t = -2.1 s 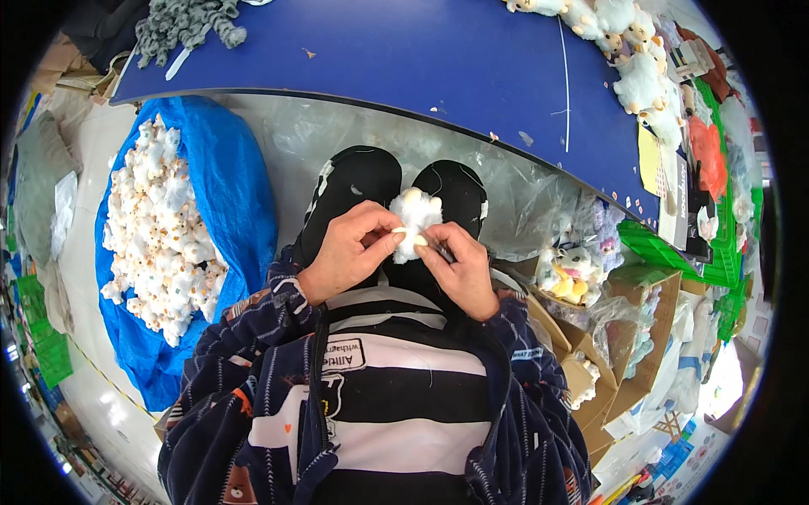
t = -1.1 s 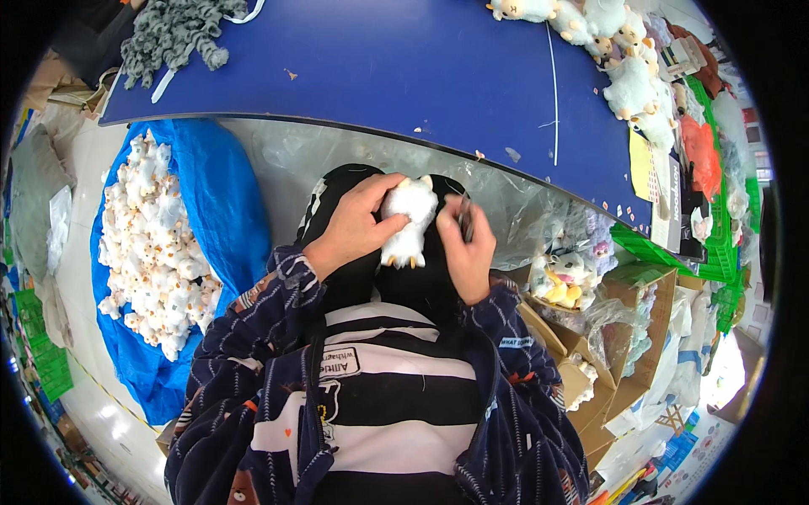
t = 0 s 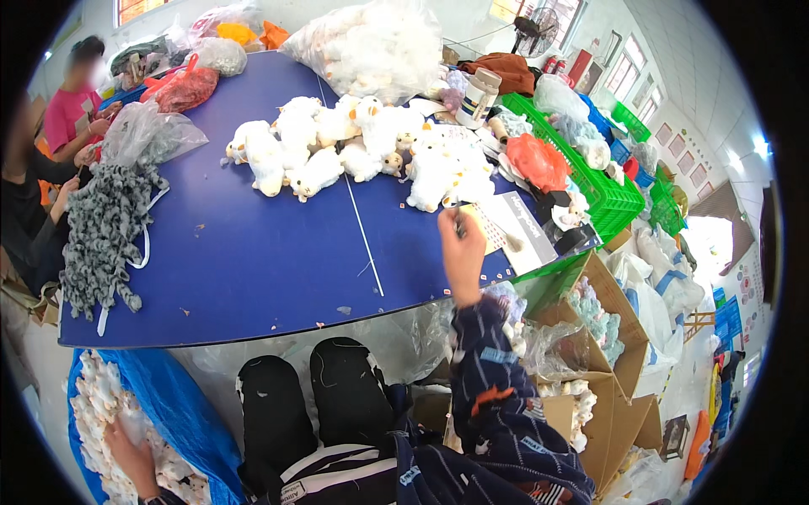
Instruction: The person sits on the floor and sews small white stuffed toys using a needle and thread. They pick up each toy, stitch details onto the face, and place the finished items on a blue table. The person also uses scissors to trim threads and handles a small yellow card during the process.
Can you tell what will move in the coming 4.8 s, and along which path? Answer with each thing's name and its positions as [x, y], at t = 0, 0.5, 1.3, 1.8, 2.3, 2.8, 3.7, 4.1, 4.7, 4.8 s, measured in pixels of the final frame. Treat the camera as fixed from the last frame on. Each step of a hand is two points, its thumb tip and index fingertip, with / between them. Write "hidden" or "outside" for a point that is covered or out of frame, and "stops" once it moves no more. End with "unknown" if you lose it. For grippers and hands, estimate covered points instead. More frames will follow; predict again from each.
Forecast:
white plush goat toy: [430, 183] [373, 213] [316, 291] [313, 297] [311, 299] [325, 288] [305, 345] [290, 355] [295, 365] [305, 373]
small metal thread snips: [459, 225] [415, 205] [371, 290] [320, 324] [305, 328] [353, 290] [370, 325] [350, 364] [360, 356] [356, 351]
left hand: [137, 445]/[113, 415] [273, 400]/[265, 377] [300, 336]/[303, 335] [276, 333]/[286, 329] [276, 328]/[286, 323] [315, 334]/[309, 297] [308, 384]/[304, 339] [291, 362]/[297, 342] [296, 377]/[295, 356] [307, 390]/[304, 363]
right hand: [441, 220]/[444, 216] [394, 217]/[395, 219] [348, 299]/[351, 298] [327, 333]/[322, 305] [319, 336]/[307, 314] [340, 296]/[341, 280] [343, 347]/[337, 332] [323, 368]/[326, 366] [336, 373]/[332, 351] [336, 366]/[329, 350]

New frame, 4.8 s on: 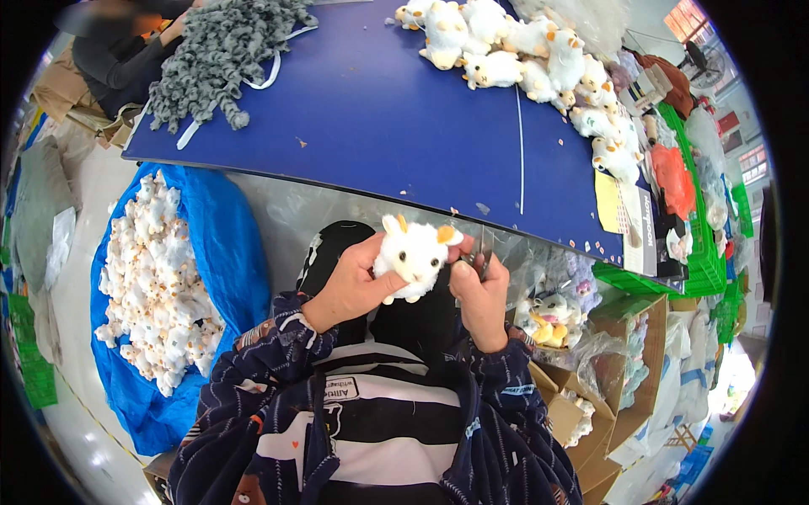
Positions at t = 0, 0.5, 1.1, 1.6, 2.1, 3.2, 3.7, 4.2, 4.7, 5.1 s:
white plush goat toy: [412, 256] [413, 270] [405, 267] [404, 268] [387, 253] [373, 256] [373, 241] [366, 240] [368, 252] [304, 258]
small metal thread snips: [479, 256] [476, 252] [489, 268] [433, 274] [444, 283] [420, 292] [430, 287] [416, 298] [428, 293] [444, 211]
left hand: [408, 276]/[414, 246] [405, 293]/[414, 254] [403, 284]/[403, 245] [403, 285]/[403, 246] [363, 240]/[387, 225] [371, 270]/[372, 229] [351, 259]/[360, 232] [387, 268]/[384, 238] [373, 258]/[381, 245] [308, 277]/[304, 235]
right hand: [452, 263]/[449, 244] [453, 253]/[443, 245] [463, 269]/[452, 262] [425, 286]/[433, 257] [426, 287]/[426, 261] [397, 286]/[401, 273] [392, 292]/[410, 255] [396, 289]/[403, 278] [396, 290]/[401, 279] [419, 209]/[418, 211]

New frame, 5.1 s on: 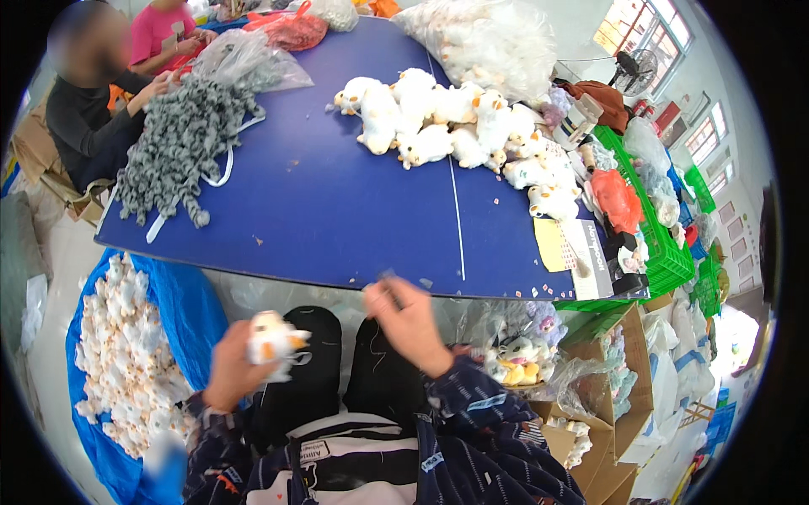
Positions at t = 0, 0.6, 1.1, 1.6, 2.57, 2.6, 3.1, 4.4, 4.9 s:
white plush goat toy: [552, 202] [552, 202] [552, 202] [520, 209] [517, 230] [517, 230] [520, 229] [380, 374] [376, 364]
small metal thread snips: [391, 290] hidden hidden [508, 141] hidden hidden hidden [438, 363] [439, 341]
pile of white plush goat toys: [442, 122] [442, 122] [443, 136] [421, 154] [392, 163] [393, 162] [400, 178] stops
left hand: [279, 360]/[270, 323] [250, 221]/[256, 185] [401, 82]/[393, 86] [397, 108]/[391, 116] [260, 192]/[254, 166] [268, 203]/[260, 173] [323, 240]/[310, 197] [375, 393]/[380, 358] [375, 387]/[376, 351]
right hand: [367, 292]/[368, 293] [525, 157]/[520, 154] [561, 156]/[558, 160] [500, 146]/[501, 155] [540, 256]/[548, 250] [542, 256]/[550, 251] [529, 249]/[539, 242] [411, 368]/[412, 358] [416, 335]/[420, 331]

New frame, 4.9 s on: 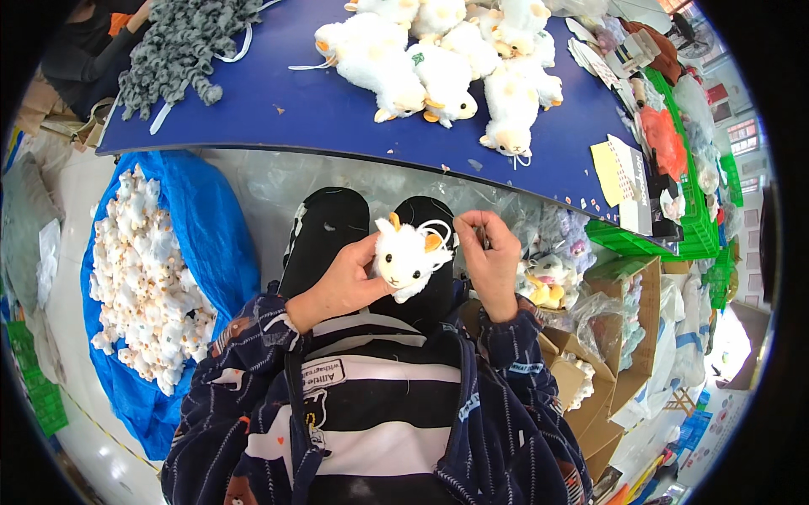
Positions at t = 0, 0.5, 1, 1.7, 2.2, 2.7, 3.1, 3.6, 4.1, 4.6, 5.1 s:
white plush goat toy: [406, 258] [401, 251] [408, 256] [402, 248] [405, 253] [404, 251] [401, 243] [396, 247] [395, 226] [396, 229] [392, 222]
small metal thread snips: [482, 236] [507, 242] [463, 268] [435, 257] [453, 249] [471, 240] [478, 247] [448, 237] [467, 245] [428, 246] [467, 234]
left hand: [405, 284]/[409, 241] [401, 268]/[408, 239] [411, 274]/[414, 245] [403, 266]/[405, 235] [408, 274]/[404, 236] [409, 276]/[405, 227] [406, 265]/[398, 218] [405, 267]/[398, 228] [405, 251]/[396, 215] [406, 258]/[396, 220] [401, 249]/[392, 211]
right hand: [457, 227]/[461, 222] [472, 243]/[469, 240] [427, 264]/[436, 264] [426, 270]/[434, 242] [446, 265]/[443, 246] [441, 244]/[441, 228] [445, 243]/[447, 233] [415, 230]/[419, 224] [433, 244]/[436, 223] [395, 247]/[412, 216] [431, 228]/[436, 210]

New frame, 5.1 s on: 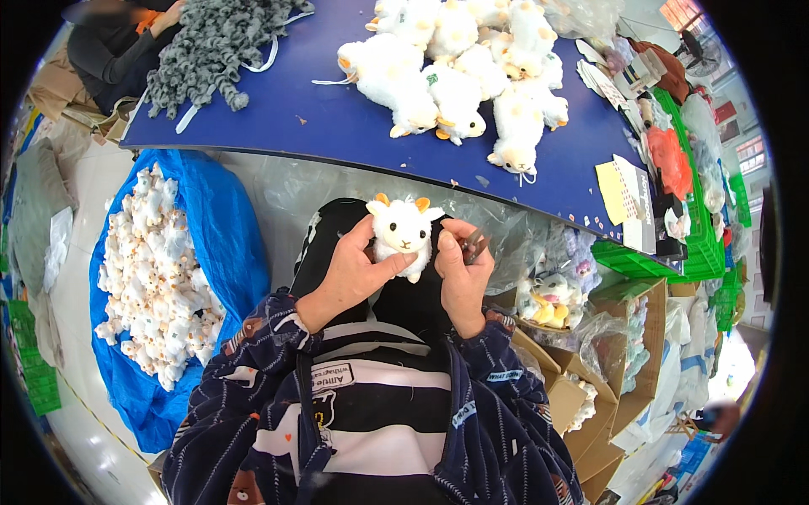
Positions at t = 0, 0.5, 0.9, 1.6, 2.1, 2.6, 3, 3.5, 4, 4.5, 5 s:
white plush goat toy: [402, 234] [406, 240] [409, 240] [410, 237] [408, 235] [416, 234] [426, 238] [434, 236] [431, 235] [449, 235] [449, 226]
small metal thread snips: [473, 246] [462, 235] [459, 226] [460, 233] [455, 238] [465, 242] [481, 241] [479, 246] [476, 244] [501, 241] [510, 271]
left hand: [409, 257]/[403, 222] [413, 257]/[408, 227] [414, 256]/[412, 228] [415, 254]/[410, 225] [408, 257]/[404, 227] [413, 255]/[407, 227] [426, 256]/[424, 226] [419, 267]/[418, 217] [421, 259]/[417, 227] [441, 257]/[445, 210] [441, 251]/[437, 207]
right hand: [439, 239]/[444, 223] [437, 232]/[431, 230] [443, 225]/[432, 222] [439, 233]/[433, 223] [428, 245]/[430, 224] [438, 242]/[437, 227] [457, 238]/[451, 223] [454, 239]/[449, 235] [452, 241]/[444, 235] [479, 236]/[475, 231] [482, 251]/[487, 241]

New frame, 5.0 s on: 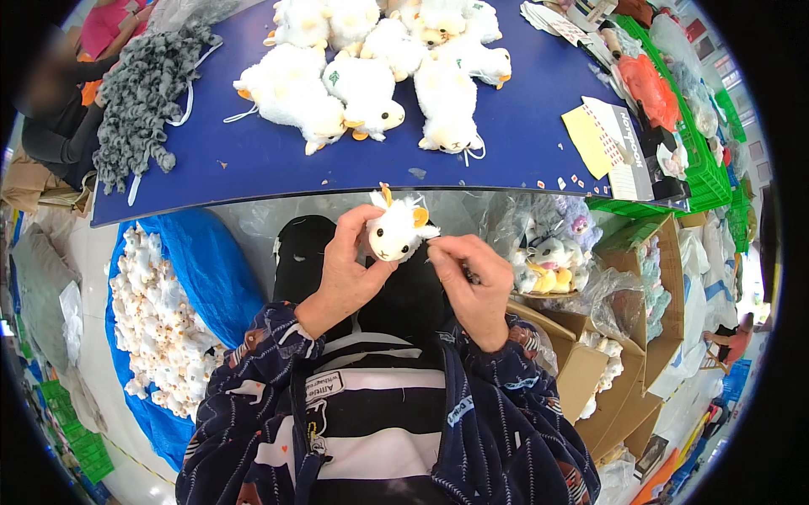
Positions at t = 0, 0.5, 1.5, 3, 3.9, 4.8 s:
white plush goat toy: [398, 229] [392, 236] [381, 235] [428, 215] [494, 198] [501, 118]
small metal thread snips: [469, 270] [448, 234] [406, 269] [529, 225] [590, 198] [590, 185]
left hand: [397, 257]/[378, 213] [388, 252]/[380, 223] [386, 262]/[364, 222] [428, 237]/[397, 174] [490, 223]/[477, 145] [498, 146]/[481, 73]
right hand: [432, 254]/[435, 242] [411, 246]/[411, 250] [393, 260]/[390, 241] [502, 212]/[491, 196] [582, 191]/[600, 179] [584, 186]/[594, 177]

